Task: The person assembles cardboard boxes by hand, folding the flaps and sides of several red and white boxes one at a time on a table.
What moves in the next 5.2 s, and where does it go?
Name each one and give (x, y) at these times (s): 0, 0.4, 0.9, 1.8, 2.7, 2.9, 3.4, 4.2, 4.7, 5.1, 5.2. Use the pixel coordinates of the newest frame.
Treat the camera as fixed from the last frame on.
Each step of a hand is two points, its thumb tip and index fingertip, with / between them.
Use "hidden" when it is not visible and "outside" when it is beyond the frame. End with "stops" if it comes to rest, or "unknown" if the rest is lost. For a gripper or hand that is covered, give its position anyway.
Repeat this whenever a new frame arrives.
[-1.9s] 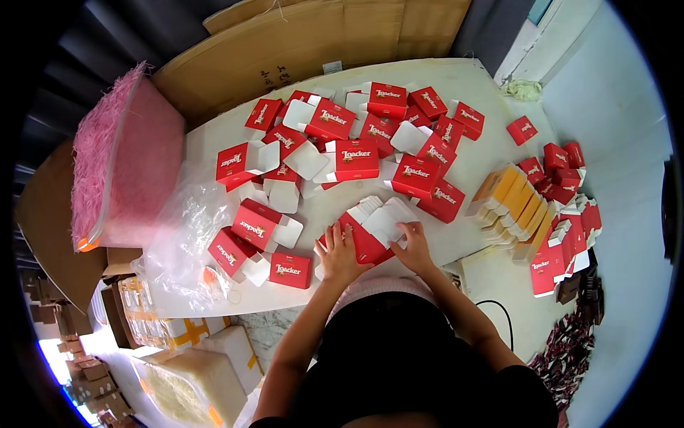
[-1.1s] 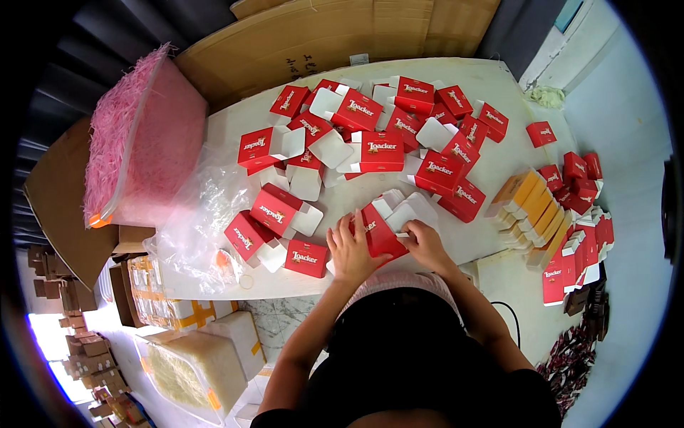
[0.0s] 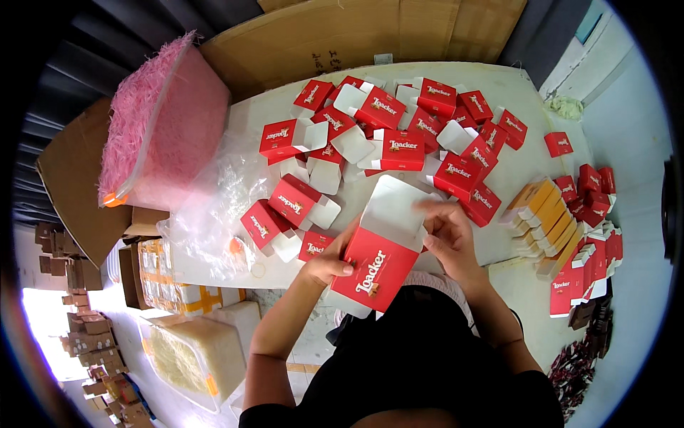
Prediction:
red and white Loacker box: (376, 262) (391, 265) (398, 269) (395, 268) (517, 195) (578, 168) (575, 162) stops
red and white Loacker box: (392, 222) (392, 222) (392, 222) (392, 222) (392, 222) (392, 222) (401, 230) (390, 236) (384, 264) (403, 259) (403, 264)
left hand: (349, 278)/(381, 220) (387, 251)/(392, 213) (401, 252)/(406, 213) (398, 249)/(405, 215) (358, 206)/(362, 191) (354, 217)/(354, 204) (396, 258)/(371, 212) (380, 238)/(366, 211) (354, 296)/(406, 252) (387, 262)/(391, 198) (391, 259)/(401, 214)
right hand: (421, 239)/(427, 211) (416, 224)/(403, 206) (421, 243)/(402, 223) (427, 247)/(411, 223) (523, 203)/(504, 192) (569, 217)/(557, 213) (426, 239)/(436, 219) (420, 237)/(421, 231) (418, 240)/(414, 237) (426, 222)/(423, 199) (419, 228)/(408, 211)

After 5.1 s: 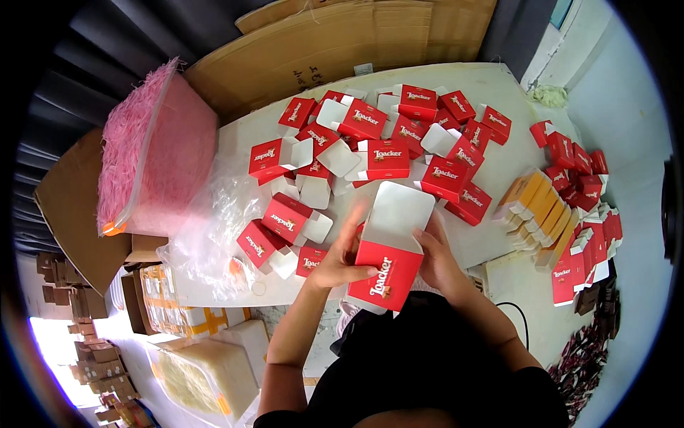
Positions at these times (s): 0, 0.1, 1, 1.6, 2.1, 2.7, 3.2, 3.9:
red and white Loacker box: (385, 267) (387, 272) (384, 281) (384, 288) (378, 295) (407, 260) (573, 174) (573, 174)
red and white Loacker box: (368, 228) (368, 228) (368, 228) (368, 228) (368, 228) (368, 228) (368, 228) (369, 244)
left hand: (377, 271)/(376, 208) (381, 268)/(388, 223) (394, 265)/(395, 222) (394, 270)/(398, 220) (397, 278)/(408, 233) (387, 240)/(383, 220) (393, 257)/(365, 217) (400, 263)/(377, 219)
right hand: (413, 228)/(409, 206) (407, 235)/(396, 219) (406, 256)/(388, 230) (410, 253)/(393, 231) (412, 267)/(389, 245) (409, 255)/(402, 223) (504, 208)/(500, 204) (402, 252)/(408, 229)

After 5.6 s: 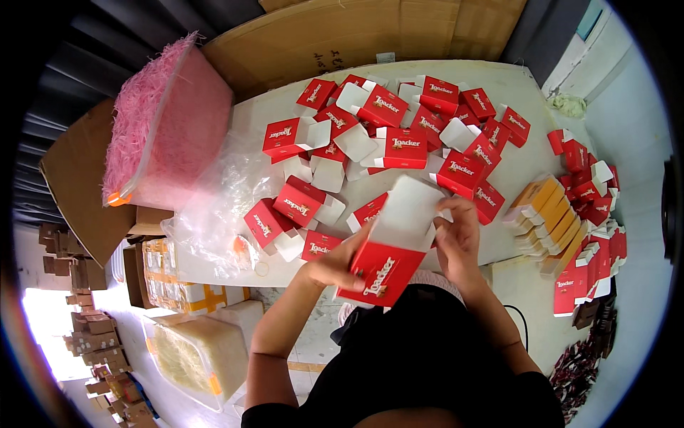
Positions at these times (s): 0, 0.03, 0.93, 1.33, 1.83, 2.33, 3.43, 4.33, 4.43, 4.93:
red and white Loacker box: (383, 265) (387, 265) (390, 276) (383, 285) (386, 289) (387, 281) (394, 276) stops
left hand: (363, 289)/(391, 222) (363, 287)/(389, 218) (406, 260)/(399, 215) (408, 269)/(413, 226) (406, 262)/(414, 232) (413, 268)/(421, 228) (411, 273)/(413, 222) (413, 279)/(418, 228) stops
right hand: (432, 229)/(443, 207) (433, 225)/(445, 201) (428, 255)/(415, 236) (423, 251)/(432, 242) (424, 248)/(431, 251) (425, 242)/(429, 242) (422, 247)/(429, 244) (425, 251)/(432, 246) (426, 248)/(434, 243) (420, 244)/(429, 239)

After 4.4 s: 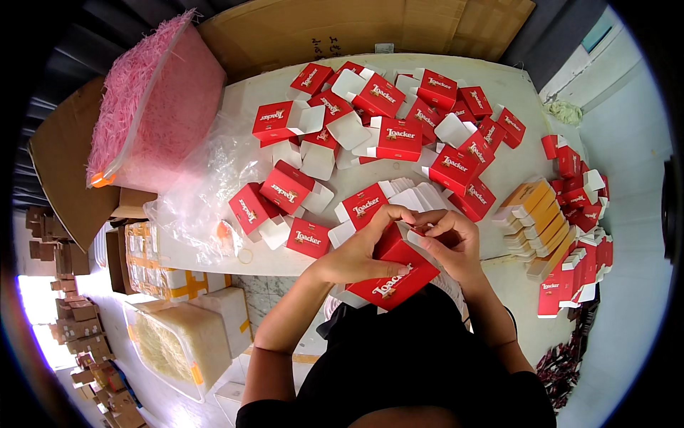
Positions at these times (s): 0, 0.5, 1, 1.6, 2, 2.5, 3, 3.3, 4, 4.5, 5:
red and white Loacker box: (392, 270) (391, 269) (387, 264) (379, 244) (549, 175) (549, 156) stops
red and white Loacker box: (367, 207) (367, 207) (367, 207) (367, 207) (367, 207) (380, 215) (376, 216) (376, 215) (362, 216) (363, 222) (365, 221)
left hand: (406, 272)/(414, 220) (404, 272)/(414, 218) (395, 260)/(402, 232) (376, 219)/(376, 208) (366, 203)/(363, 188) (387, 253)/(375, 201) (387, 253)/(376, 203) (387, 252)/(375, 203) (384, 249)/(377, 210) (356, 243)/(355, 193) (357, 206)/(351, 198)
right hand: (421, 242)/(429, 238) (415, 237)/(424, 233) (431, 237)/(418, 231) (394, 241)/(404, 205) (552, 197)/(540, 190) (428, 222)/(435, 210) (406, 227)/(417, 210) (393, 231)/(405, 215) (383, 234)/(390, 217) (382, 247)/(392, 223) (390, 228)/(402, 219)

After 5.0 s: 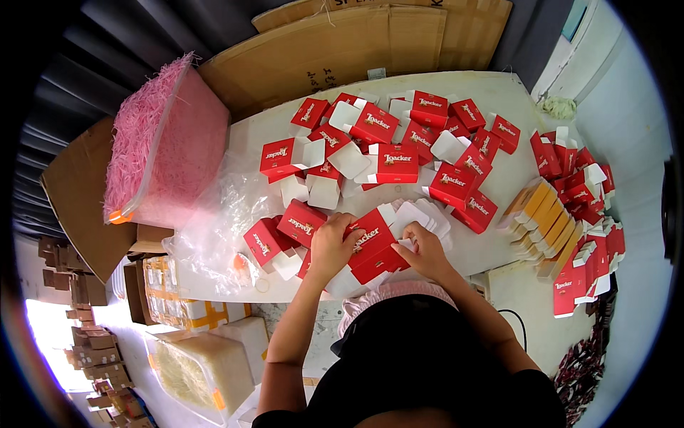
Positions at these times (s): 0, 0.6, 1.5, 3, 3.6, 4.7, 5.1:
red and white Loacker box: (371, 244) (376, 257) (390, 262) (386, 297) (388, 299) (565, 180) (565, 180)
red and white Loacker box: hidden hidden hidden (374, 234) (374, 234) (392, 240) (393, 242)
left hand: (361, 231)/(355, 224) (353, 267)/(380, 238) (391, 245)/(371, 197) (396, 283)/(406, 257) (397, 289)/(406, 264) (383, 249)/(367, 221) (396, 270)/(364, 226)
right hand: (395, 248)/(406, 239) (405, 246)/(414, 243) (428, 234)/(421, 238) (414, 279)/(417, 276) (417, 280)/(411, 268) (506, 210)/(504, 204) (425, 238)/(434, 218)

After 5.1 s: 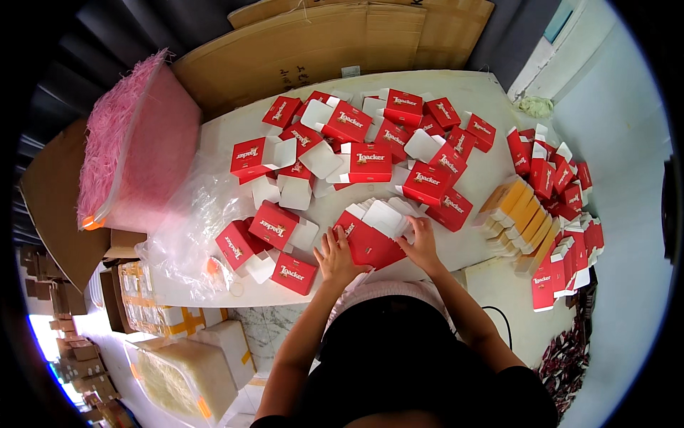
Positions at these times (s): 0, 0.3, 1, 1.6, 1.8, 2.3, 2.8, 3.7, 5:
red and white Loacker box: (367, 242) (366, 239) (340, 259) (344, 274) (350, 273) (364, 264) (356, 278) (357, 287) (362, 270)
left hand: (371, 270)/(337, 227) (369, 271)/(340, 223) (310, 259)/(325, 242) (312, 298)/(366, 259) (326, 292)/(364, 244) (359, 255)/(356, 224) (362, 258)/(362, 232) (368, 275)/(374, 236) (361, 243)/(358, 230)
right hand: (398, 237)/(408, 217) (384, 237)/(391, 216) (381, 242)/(377, 241) (395, 232)/(388, 226) (399, 232)/(392, 223) (397, 221)/(390, 219) (394, 265)/(403, 265) (385, 262)/(402, 267) (385, 261)/(386, 234)

